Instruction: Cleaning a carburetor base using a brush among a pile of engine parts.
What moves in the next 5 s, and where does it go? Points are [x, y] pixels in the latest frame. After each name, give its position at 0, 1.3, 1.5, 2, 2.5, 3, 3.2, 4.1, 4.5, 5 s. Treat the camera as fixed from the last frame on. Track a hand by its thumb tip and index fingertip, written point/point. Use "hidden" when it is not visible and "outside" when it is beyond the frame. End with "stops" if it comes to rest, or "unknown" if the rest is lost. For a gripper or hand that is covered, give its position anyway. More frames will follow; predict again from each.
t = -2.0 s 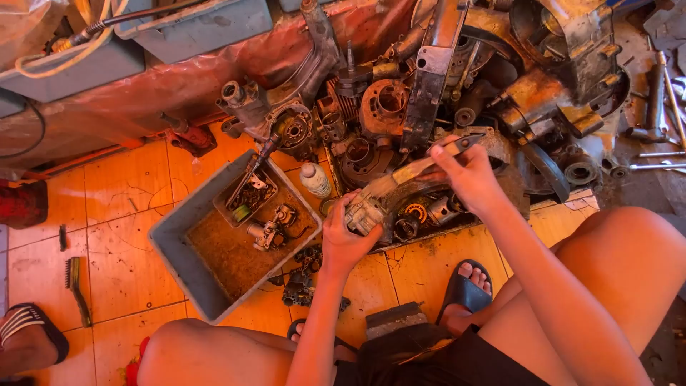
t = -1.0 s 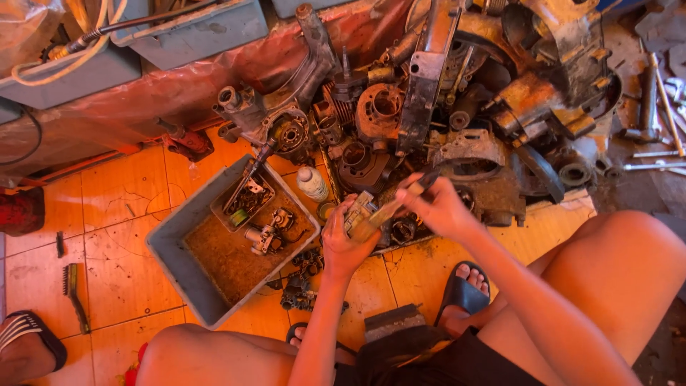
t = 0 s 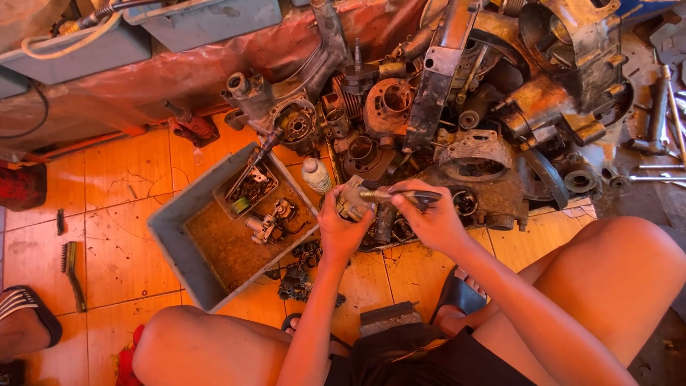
gray metal carburetor body: [353, 199] [327, 166] [325, 168] [336, 175] [328, 167] [329, 172] [331, 167] [325, 169] stops
wooden-handled paintbrush: [391, 196] [403, 168] [401, 172] [378, 212] [367, 204] [360, 213] [355, 210] [355, 215] [355, 212] [349, 210]
left hand: [369, 205]/[342, 184] [302, 156]/[323, 147] [327, 168]/[335, 139] [305, 165]/[336, 154] [306, 187]/[324, 149] [305, 180]/[320, 145] [305, 182]/[324, 146] [297, 155]/[317, 147] stops
right hand: [395, 197]/[392, 204] [426, 157]/[418, 161] [419, 167]/[408, 165] [365, 214]/[361, 216] [366, 208]/[362, 202] [355, 219]/[352, 213] [349, 219]/[344, 207] [350, 226]/[345, 220] [350, 216]/[343, 210] [338, 221]/[337, 214]

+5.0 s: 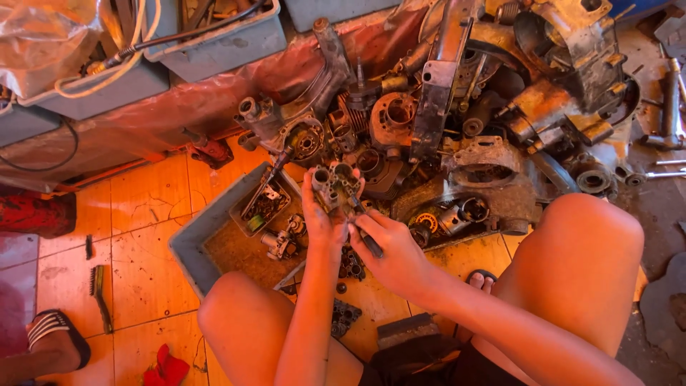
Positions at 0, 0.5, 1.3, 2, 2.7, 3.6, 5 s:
wooden-handled paintbrush: [359, 221] [364, 222] [354, 233] [351, 249] [360, 229] [363, 224] [369, 225]
left hand: [309, 174]/[329, 161] [306, 196]/[316, 169] [310, 174]/[325, 162] [303, 173]/[314, 169] [320, 189]/[325, 164] [316, 175]/[330, 165] [313, 206]/[300, 183]
right hand: [349, 231]/[348, 225] [359, 229]/[357, 226] [346, 247]/[342, 233] [351, 271]/[347, 251] [351, 239]/[351, 232] [359, 231]/[354, 225] [366, 240]/[361, 229]

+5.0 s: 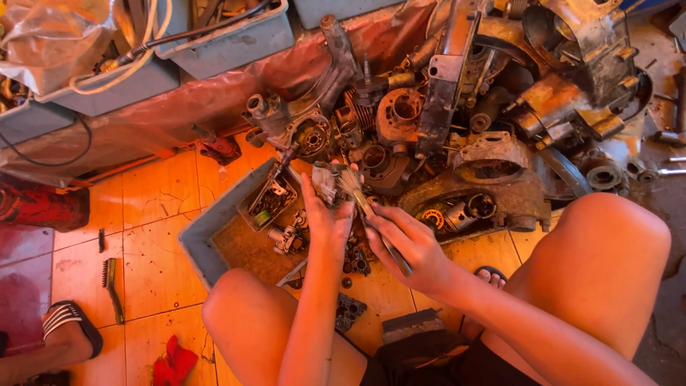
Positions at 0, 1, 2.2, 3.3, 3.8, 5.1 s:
gray metal carburetor body: [332, 183] [334, 189] [337, 192] [353, 195] stops
wooden-handled paintbrush: [372, 218] [386, 224] [380, 218] [407, 188] [420, 206] [439, 173]
left hand: [319, 202]/[306, 179] [312, 181]/[341, 171] [317, 185]/[350, 172] [331, 187]/[359, 181] [339, 182]/[367, 180] [333, 182]/[361, 181]
right hand: [369, 232]/[365, 221] [394, 244]/[381, 231] [374, 229]/[370, 223] [401, 184]/[393, 195] [422, 197]/[417, 208] [440, 167]/[430, 172]

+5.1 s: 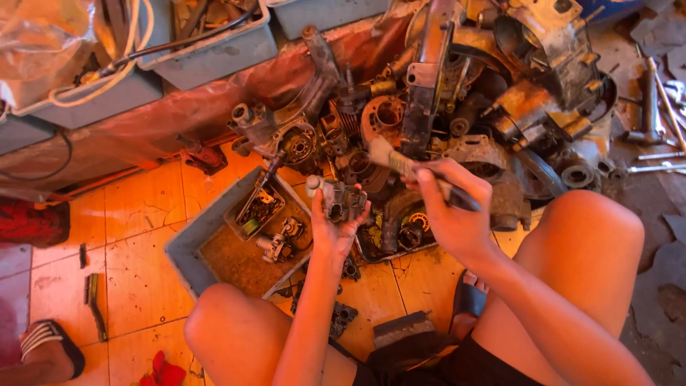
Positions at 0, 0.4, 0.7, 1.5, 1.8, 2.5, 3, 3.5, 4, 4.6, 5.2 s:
gray metal carburetor body: [343, 202] [350, 198] [346, 208] [351, 211] [348, 225] [346, 224] [351, 215] [353, 226] [355, 224] [306, 215] [300, 212]
wooden-handled paintbrush: [420, 175] [398, 188] [388, 203] [389, 195] [390, 199] [380, 201] [380, 209] [405, 193] [401, 200] [348, 206] [342, 209]
left hand: [320, 187]/[347, 185] [327, 183]/[349, 182] [325, 181]/[342, 191] [328, 195]/[358, 195] [338, 188]/[332, 200] [316, 198]/[328, 209] [329, 198]/[345, 196] [335, 204]/[362, 213] [353, 222]/[348, 209] [293, 210]/[305, 208] [292, 220]/[301, 208]
right hand: [421, 169]/[412, 174] [387, 193]/[383, 204] [386, 196]/[386, 210] [401, 176]/[397, 184] [385, 190]/[392, 195] [370, 204]/[375, 221] [360, 208]/[365, 207] [387, 191]/[392, 205] [411, 196]/[403, 194] [349, 199]/[353, 209] [336, 215]/[335, 208]

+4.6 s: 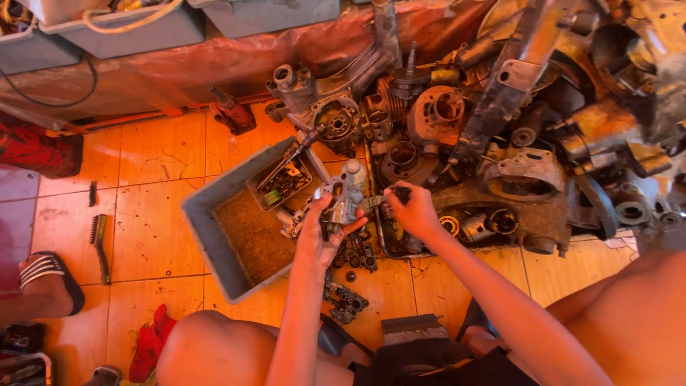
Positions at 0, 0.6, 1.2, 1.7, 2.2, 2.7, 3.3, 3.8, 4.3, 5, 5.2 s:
gray metal carburetor body: [343, 202] [337, 197] [335, 198] [362, 205] [404, 227] [400, 221] [406, 225] [413, 235] [409, 236] [402, 220] [393, 214]
wooden-handled paintbrush: [384, 198] [373, 199] [364, 199] [441, 194] [478, 193] [464, 214] [472, 200] [467, 212] [470, 208] [471, 209] [456, 215]
left hand: [332, 195]/[342, 193] [329, 204]/[338, 193] [329, 196]/[335, 196] [356, 199]/[338, 197] [402, 200]/[391, 202] [381, 208]/[396, 205] [385, 202]/[396, 203] [402, 207]/[413, 213] [385, 206]/[384, 214] [379, 194]/[404, 207] [374, 197]/[396, 206]
right hand: [387, 191]/[389, 202] [362, 203]/[361, 195] [360, 201]/[359, 204] [457, 182]/[453, 189] [495, 181]/[489, 187] [472, 210]/[467, 213] [492, 195]/[481, 197] [477, 212]/[471, 213] [485, 199]/[482, 204] [484, 203]/[480, 206] [472, 210]/[468, 212]

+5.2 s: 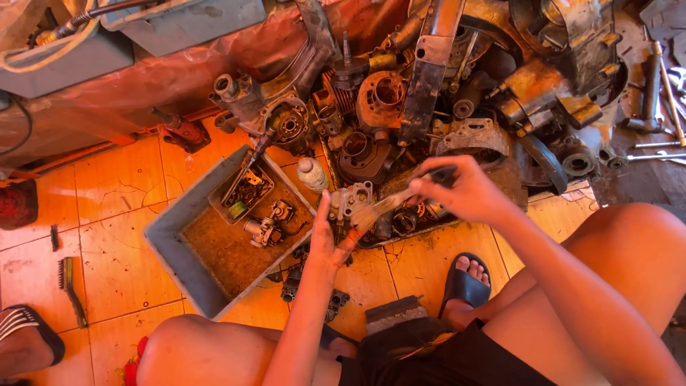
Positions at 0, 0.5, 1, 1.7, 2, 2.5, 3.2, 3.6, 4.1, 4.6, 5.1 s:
gray metal carburetor body: [352, 205] [340, 199] [341, 201] [346, 198] [342, 210] [347, 210] [347, 209] [340, 205] [337, 201] [340, 191] [328, 192]
wooden-handled paintbrush: [402, 196] [398, 207] [397, 221] [398, 207] [412, 183] [390, 202] [404, 200] [398, 209] [414, 191] [399, 205] [395, 221]
left hand: [329, 192]/[355, 197] [309, 186]/[338, 190] [305, 186]/[338, 186] [311, 191]/[336, 194] [315, 194]/[348, 198] [320, 191]/[350, 183] [309, 197]/[344, 192] [317, 187]/[356, 185] [328, 197]/[343, 185] [327, 191]/[332, 180] [313, 194]/[305, 185]
right hand: [415, 189]/[413, 192] [400, 210]/[397, 208] [404, 234]/[395, 230] [406, 208]/[390, 208] [425, 175]/[416, 176] [404, 196]/[394, 197] [418, 191]/[410, 194] [410, 204]/[405, 206] [419, 189]/[414, 189] [406, 206]/[400, 207] [396, 223]/[391, 223]

